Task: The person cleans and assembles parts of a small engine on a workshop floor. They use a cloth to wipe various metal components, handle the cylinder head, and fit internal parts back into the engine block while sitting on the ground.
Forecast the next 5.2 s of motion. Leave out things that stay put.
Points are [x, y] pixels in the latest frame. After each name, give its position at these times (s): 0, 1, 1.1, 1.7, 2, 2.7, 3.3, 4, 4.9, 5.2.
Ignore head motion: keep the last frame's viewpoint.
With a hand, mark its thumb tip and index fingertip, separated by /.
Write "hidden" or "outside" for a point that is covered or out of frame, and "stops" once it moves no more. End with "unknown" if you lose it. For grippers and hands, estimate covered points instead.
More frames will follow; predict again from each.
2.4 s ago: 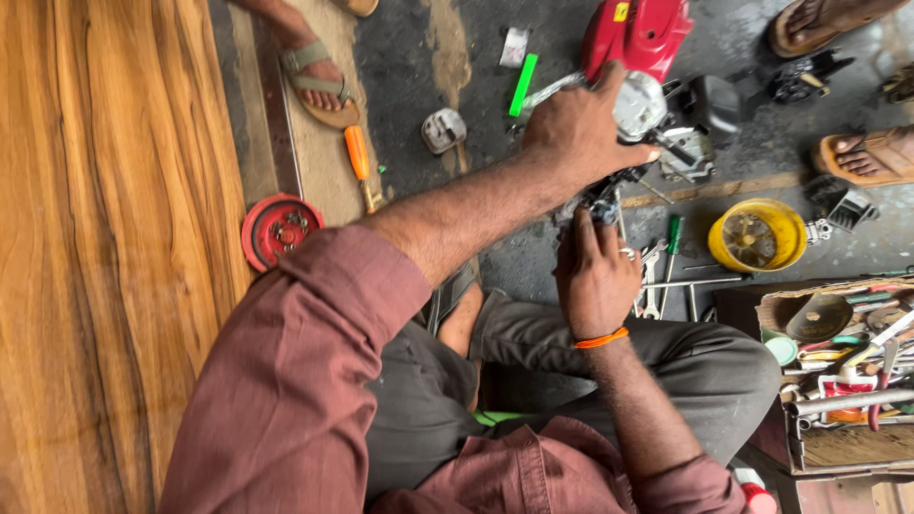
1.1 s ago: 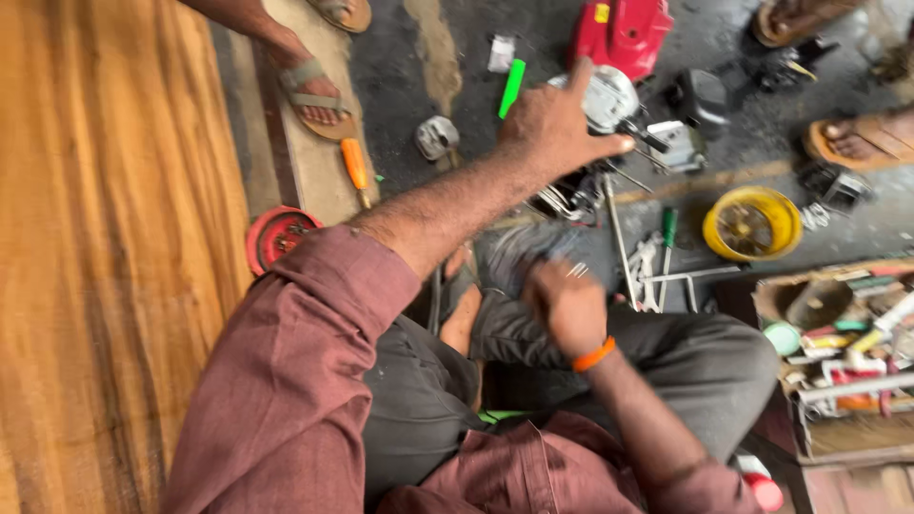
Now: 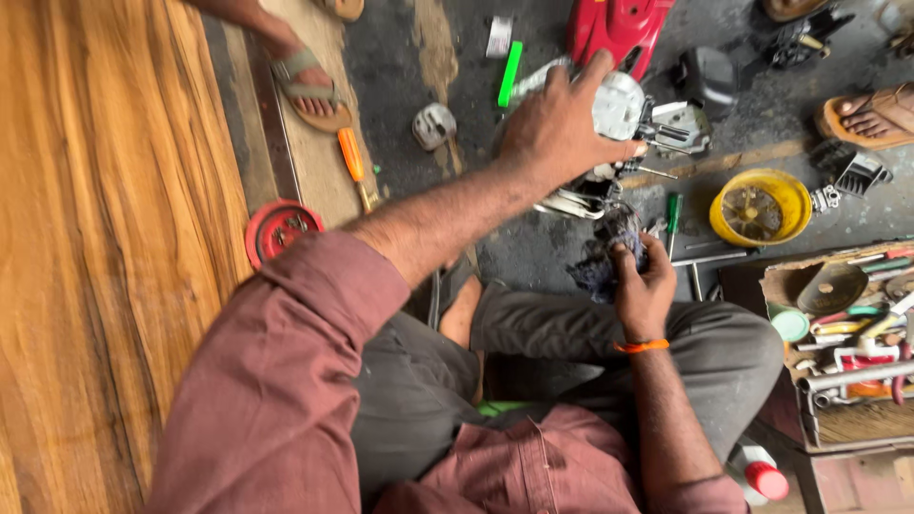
small metal engine block: [593, 146] [576, 84] [561, 88] [537, 102] [569, 110] [595, 155] [605, 156] [603, 151] stops
dirty blue-grey cloth: [607, 254] [563, 190] [562, 191] [537, 205] [541, 216] [622, 275] [645, 214] [648, 204] [560, 263] [610, 244]
left hand: [640, 153]/[612, 47] [625, 35]/outside [600, 28]/outside [556, 42]/outside [606, 77]/[559, 2] [643, 105]/[593, 35] [649, 102]/[596, 30] stops
right hand: [621, 246]/[626, 238] [610, 133]/[576, 126] [603, 128]/[574, 128] [573, 158]/[540, 157] [579, 172]/[549, 168] [655, 239]/[629, 244] [617, 228]/[621, 210] [628, 238]/[618, 211] [579, 233]/[579, 235] [628, 208]/[611, 206]

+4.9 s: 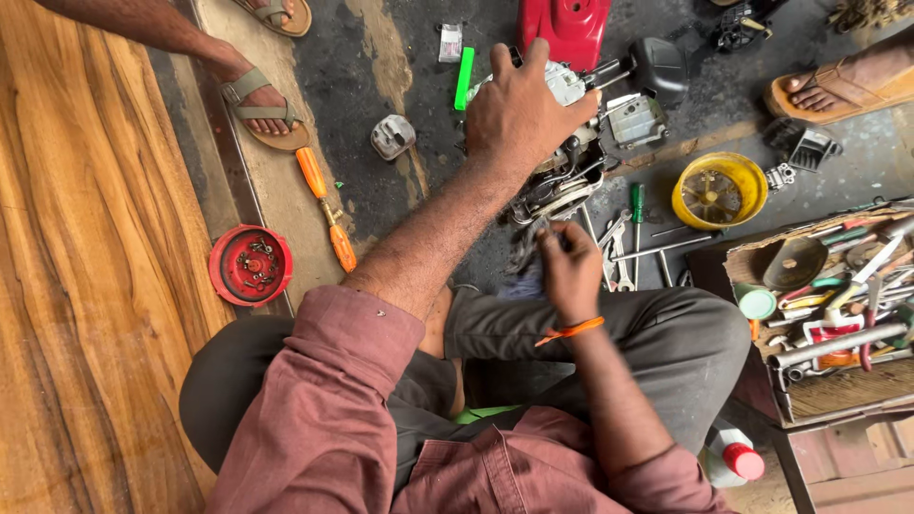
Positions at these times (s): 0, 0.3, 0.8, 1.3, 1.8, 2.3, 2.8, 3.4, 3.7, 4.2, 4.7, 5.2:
dirty blue-grey cloth: [528, 266] [573, 244] [525, 250] [563, 240] [543, 240] [578, 245] [541, 239] [582, 245] [532, 260] [579, 245] [521, 270] [559, 232]
right hand: [543, 234]/[544, 236] [587, 206]/[570, 205] [537, 227]/[545, 216] [588, 213]/[572, 210] [541, 244]/[540, 230] [585, 202]/[571, 195] [534, 234]/[549, 220] [604, 213]/[591, 206] [554, 227]/[557, 203] [584, 234]/[595, 216] [546, 233]/[540, 228] [559, 224]/[570, 214]

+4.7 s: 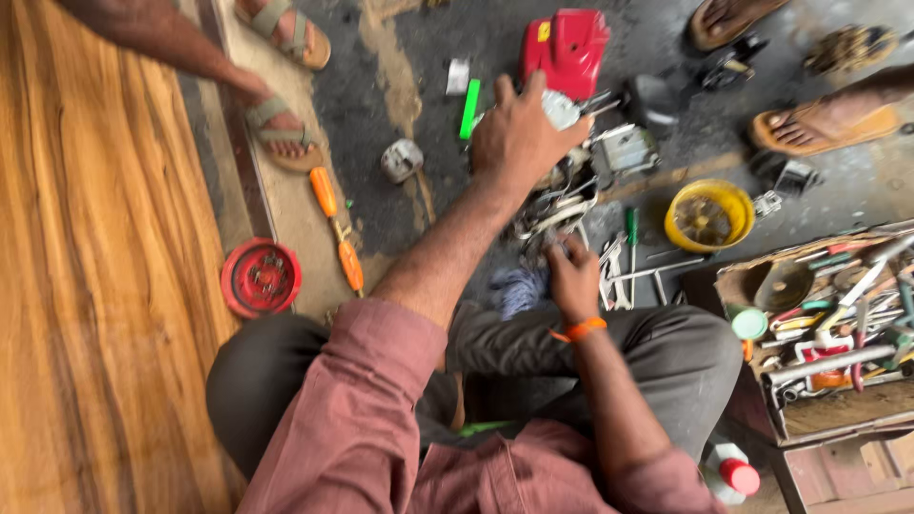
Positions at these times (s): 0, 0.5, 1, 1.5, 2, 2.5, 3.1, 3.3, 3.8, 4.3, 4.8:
dirty blue-grey cloth: [526, 280] [562, 242] [518, 278] [515, 271] [558, 225] [598, 262] [512, 246] [514, 247] [512, 234] [527, 284] [529, 228]
right hand: [550, 244]/[543, 240] [562, 234]/[572, 224] [548, 263]/[548, 240] [543, 256]/[539, 239] [588, 231]/[577, 218] [623, 233]/[619, 238] [523, 255]/[519, 223] [526, 251]/[528, 228] [541, 226]/[518, 196] [536, 294]/[524, 275] [534, 246]/[552, 222]

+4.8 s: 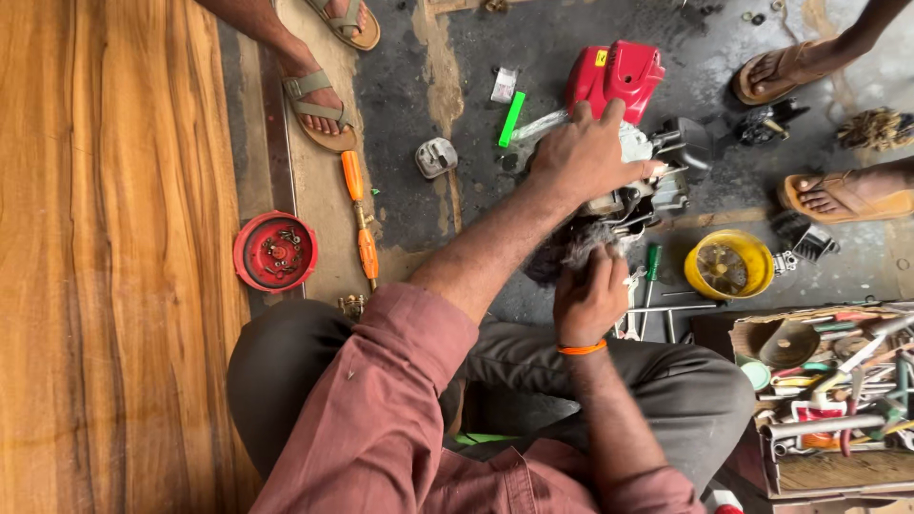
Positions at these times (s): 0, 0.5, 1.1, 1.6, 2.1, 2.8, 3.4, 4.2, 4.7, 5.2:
small metal engine block: [604, 191] [599, 193] [592, 194] [598, 206] [603, 197] [603, 195] [598, 199] [593, 201] [588, 211] [585, 199]
dirty blue-grey cloth: [568, 248] [574, 257] [603, 266] [510, 273] [677, 253] [646, 275] [602, 316] [645, 159] [631, 179] [652, 157]
left hand: [654, 171]/[610, 100] [648, 175]/[607, 99] [641, 175]/[598, 100] [640, 178]/[605, 114] [638, 171]/[632, 123] [640, 169]/[634, 125] [633, 170]/[625, 126] [650, 158]/[634, 133] [616, 203]/[638, 137] [647, 133]/[650, 125]
right hand: [569, 267]/[594, 246] [594, 252]/[627, 241] [611, 262]/[627, 261] [524, 301]/[525, 270] [676, 257]/[688, 256] [670, 266]/[648, 252] [604, 289]/[606, 302] [649, 203]/[664, 168] [691, 177]/[680, 150] [653, 193]/[661, 165]

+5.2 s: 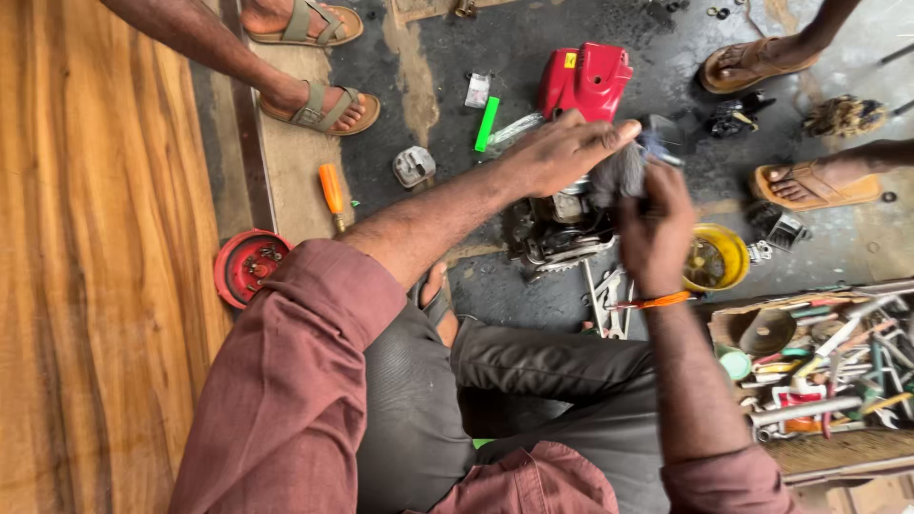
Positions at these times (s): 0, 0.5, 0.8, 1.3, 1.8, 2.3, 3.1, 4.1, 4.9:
small metal engine block: [568, 207] [585, 211] [582, 206] [584, 210] [582, 208] [577, 207] [590, 209] [581, 197] [556, 193]
dirty blue-grey cloth: [631, 163] [662, 157] [760, 176] [678, 149] [698, 155] [645, 181] [732, 221] [646, 292] [652, 233]
left hand: [624, 139]/[631, 129] [637, 177]/[620, 137] [625, 210]/[628, 137] [624, 206]/[626, 137] [617, 202]/[621, 141] [626, 193]/[611, 138] [609, 212]/[606, 108] [620, 163]/[598, 108] [561, 124]/[510, 112]
right hand: [635, 199]/[640, 171] [659, 178]/[663, 154] [772, 156]/[761, 127] [694, 169]/[691, 145] [706, 167]/[708, 152] [632, 200]/[646, 178] [785, 229]/[756, 207] [652, 273]/[659, 274] [642, 230]/[659, 225]

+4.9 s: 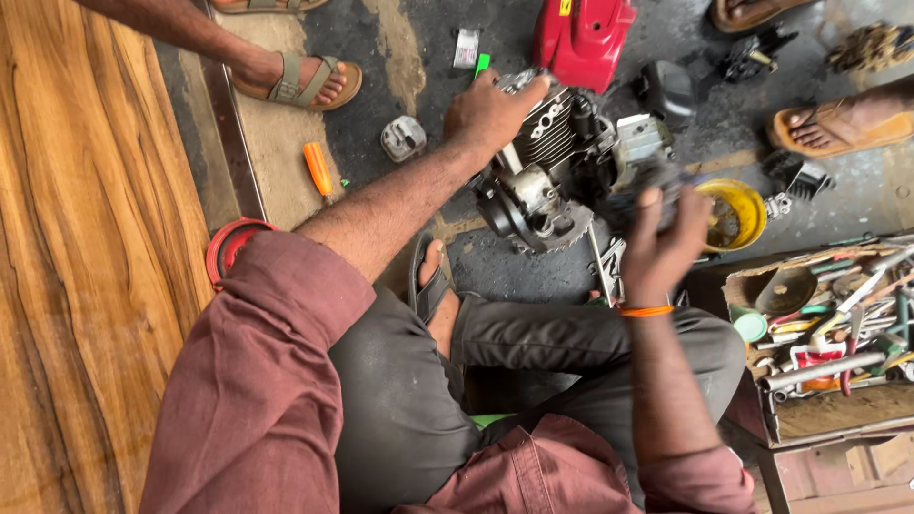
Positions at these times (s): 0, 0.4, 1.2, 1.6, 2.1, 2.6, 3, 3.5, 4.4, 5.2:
dirty blue-grey cloth: [646, 197] [581, 200] [581, 187] [575, 231] [574, 210] [583, 200] [591, 190] [577, 217] [523, 237] [519, 265]
left hand: [543, 84]/[488, 75] [552, 89]/[503, 71] [560, 89]/[508, 69] [563, 84]/[508, 61] [565, 87]/[517, 78] [559, 87]/[507, 70] [561, 86]/[511, 80] [564, 88]/[514, 79] [576, 86]/[519, 62] [569, 82]/[513, 58]
right hand: [635, 194]/[652, 188] [565, 228]/[579, 197] [583, 215]/[591, 205] [566, 235]/[574, 225] [571, 229]/[569, 209] [579, 238]/[580, 217] [608, 228]/[608, 229] [594, 240]/[600, 251] [529, 272]/[517, 240] [546, 283]/[522, 254]

